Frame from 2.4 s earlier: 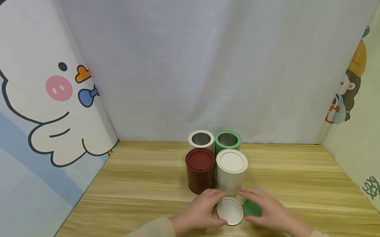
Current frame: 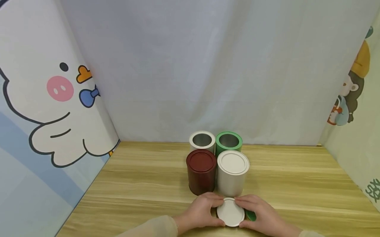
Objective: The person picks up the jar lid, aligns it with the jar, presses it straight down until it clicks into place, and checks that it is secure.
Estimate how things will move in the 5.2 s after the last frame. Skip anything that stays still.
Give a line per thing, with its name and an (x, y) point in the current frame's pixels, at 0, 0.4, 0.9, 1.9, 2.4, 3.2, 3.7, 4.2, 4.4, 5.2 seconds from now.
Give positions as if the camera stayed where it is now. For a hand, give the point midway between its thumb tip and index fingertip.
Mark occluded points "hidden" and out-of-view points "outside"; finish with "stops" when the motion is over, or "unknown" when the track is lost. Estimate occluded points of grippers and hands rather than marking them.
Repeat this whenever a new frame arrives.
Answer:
white jar lid: (230, 212) (231, 209) (232, 205) (226, 183) (217, 166) (208, 143) (204, 139) stops
left hand: (221, 206) (221, 202) (221, 199) (214, 178) (206, 164) (199, 143) (196, 139) stops
right hand: (230, 206) (232, 204) (233, 201) (228, 179) (221, 164) (212, 142) (208, 137) stops

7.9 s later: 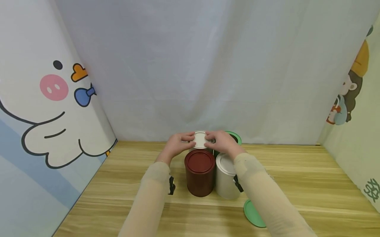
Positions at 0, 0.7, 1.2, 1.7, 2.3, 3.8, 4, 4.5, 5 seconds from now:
left hand: (193, 139) (193, 139) (194, 139) (193, 139) (192, 139) (185, 154) (190, 158) (207, 172) (222, 188)

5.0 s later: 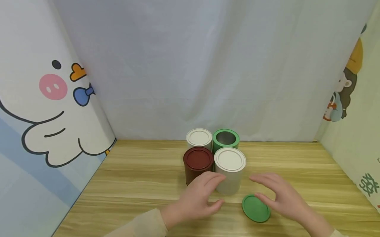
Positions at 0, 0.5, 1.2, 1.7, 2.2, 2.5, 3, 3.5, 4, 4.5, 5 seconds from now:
green jar lid: (256, 208) (256, 208) (256, 208) (256, 208) (256, 208) (256, 209) (254, 210) (254, 211) (257, 210) (259, 202) (257, 191)
left hand: (220, 184) (233, 200) (239, 202) (241, 203) (241, 203) (242, 204) (242, 206) (242, 206) (245, 204) (246, 196) (242, 187)
right hand: (245, 183) (251, 196) (256, 203) (256, 203) (255, 204) (255, 205) (253, 207) (253, 207) (256, 206) (260, 201) (259, 191)

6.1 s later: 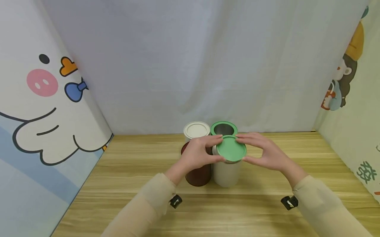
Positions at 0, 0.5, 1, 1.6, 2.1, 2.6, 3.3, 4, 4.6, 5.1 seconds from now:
green jar lid: (232, 148) (227, 134) (224, 127) (224, 127) (224, 128) stops
left hand: (219, 147) (217, 134) (215, 128) (215, 127) (216, 128) (215, 129) stops
right hand: (234, 149) (231, 136) (227, 127) unknown

